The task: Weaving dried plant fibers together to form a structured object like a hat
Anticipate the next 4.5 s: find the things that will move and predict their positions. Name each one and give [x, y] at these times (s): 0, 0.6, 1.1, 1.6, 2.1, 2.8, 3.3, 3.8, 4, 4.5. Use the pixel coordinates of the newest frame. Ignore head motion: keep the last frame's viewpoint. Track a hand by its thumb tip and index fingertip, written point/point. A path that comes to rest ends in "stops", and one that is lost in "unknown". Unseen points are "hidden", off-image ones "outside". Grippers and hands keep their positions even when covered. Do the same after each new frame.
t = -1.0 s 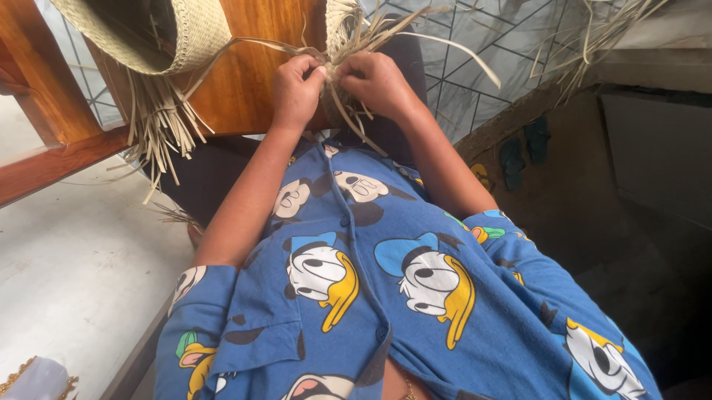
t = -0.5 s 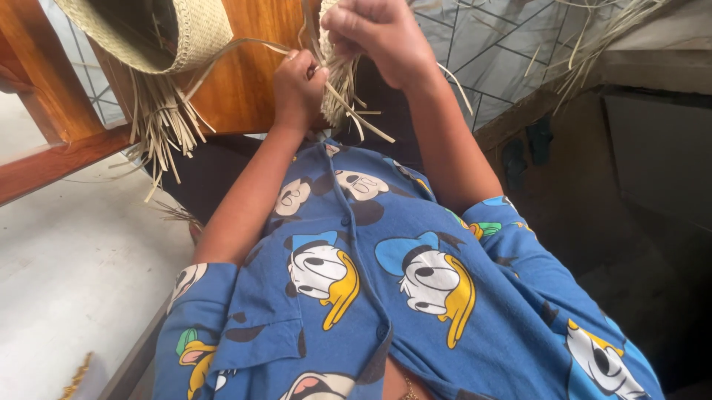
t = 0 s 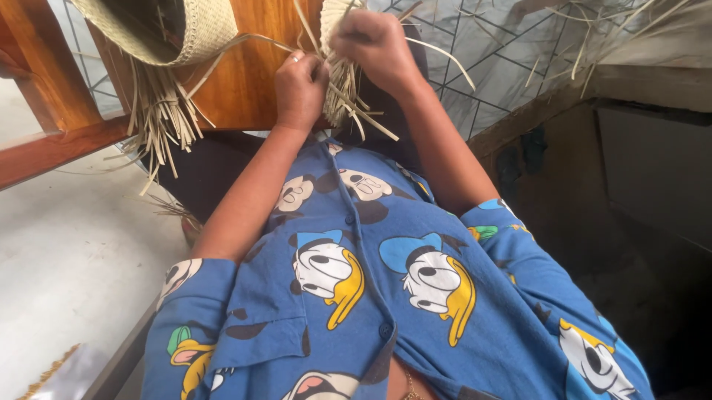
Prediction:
small unfinished straw weaving with loose strands: [339, 60] [342, 56] [337, 55] [347, 58] [355, 54] [346, 43] [355, 46] [359, 45] [368, 46] [357, 47]
left hand: [323, 66]/[321, 78] [329, 67]/[318, 66] [316, 60]/[314, 65] [327, 79]/[326, 67] [335, 51]/[323, 61] [274, 44]/[275, 48] [339, 34]/[314, 49] [325, 54]/[328, 62] outside [333, 64]/[333, 79]
right hand: [336, 51]/[333, 49] [334, 72]/[328, 60] [324, 98]/[326, 105] [303, 149]/[302, 154] [309, 152]/[305, 156] [309, 163]/[302, 165] [305, 157]/[296, 162] [305, 157]/[297, 162] [303, 153]/[295, 159] [283, 159]/[283, 154]

